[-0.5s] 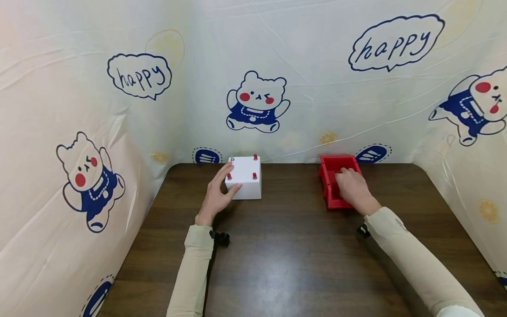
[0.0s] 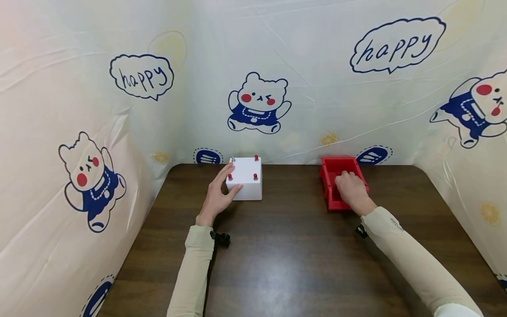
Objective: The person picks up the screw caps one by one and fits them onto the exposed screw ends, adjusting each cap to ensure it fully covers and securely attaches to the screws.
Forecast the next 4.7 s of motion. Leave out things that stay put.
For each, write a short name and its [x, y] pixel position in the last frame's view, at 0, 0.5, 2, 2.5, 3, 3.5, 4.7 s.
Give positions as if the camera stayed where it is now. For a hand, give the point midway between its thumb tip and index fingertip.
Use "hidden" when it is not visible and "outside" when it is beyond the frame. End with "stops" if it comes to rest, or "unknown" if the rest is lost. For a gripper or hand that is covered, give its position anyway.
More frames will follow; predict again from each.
right hand: [335, 188] [333, 189] [332, 184] [331, 182] [328, 178] [328, 175] [320, 168]

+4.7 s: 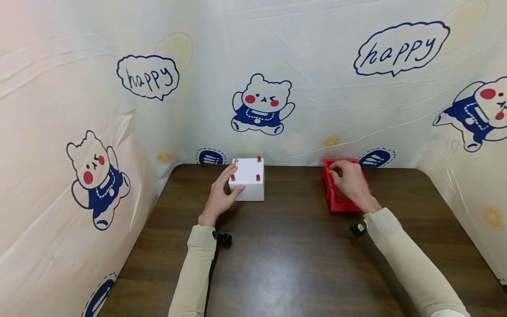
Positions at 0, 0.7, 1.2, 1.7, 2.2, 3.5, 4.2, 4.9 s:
small red screw cap: [330, 169] [319, 166] [317, 163] [311, 158] [304, 156] [289, 153] [283, 152] [277, 150]
right hand: [323, 170] [312, 167] [309, 163] [303, 158] [296, 156] [280, 152] [275, 151] [268, 150]

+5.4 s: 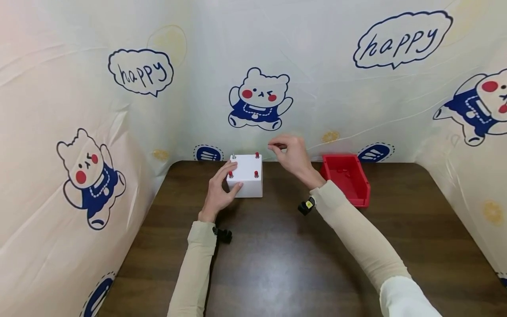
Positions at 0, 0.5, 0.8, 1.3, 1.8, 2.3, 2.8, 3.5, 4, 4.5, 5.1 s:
small red screw cap: [269, 145] [264, 143] [261, 143] [258, 142] [257, 144] [253, 144] [248, 143] [245, 144] [243, 144] [240, 147] [237, 149]
right hand: [260, 145] [255, 143] [252, 142] [250, 142] [248, 144] [244, 143] [240, 142] [236, 142] [233, 143] [231, 145] [228, 148]

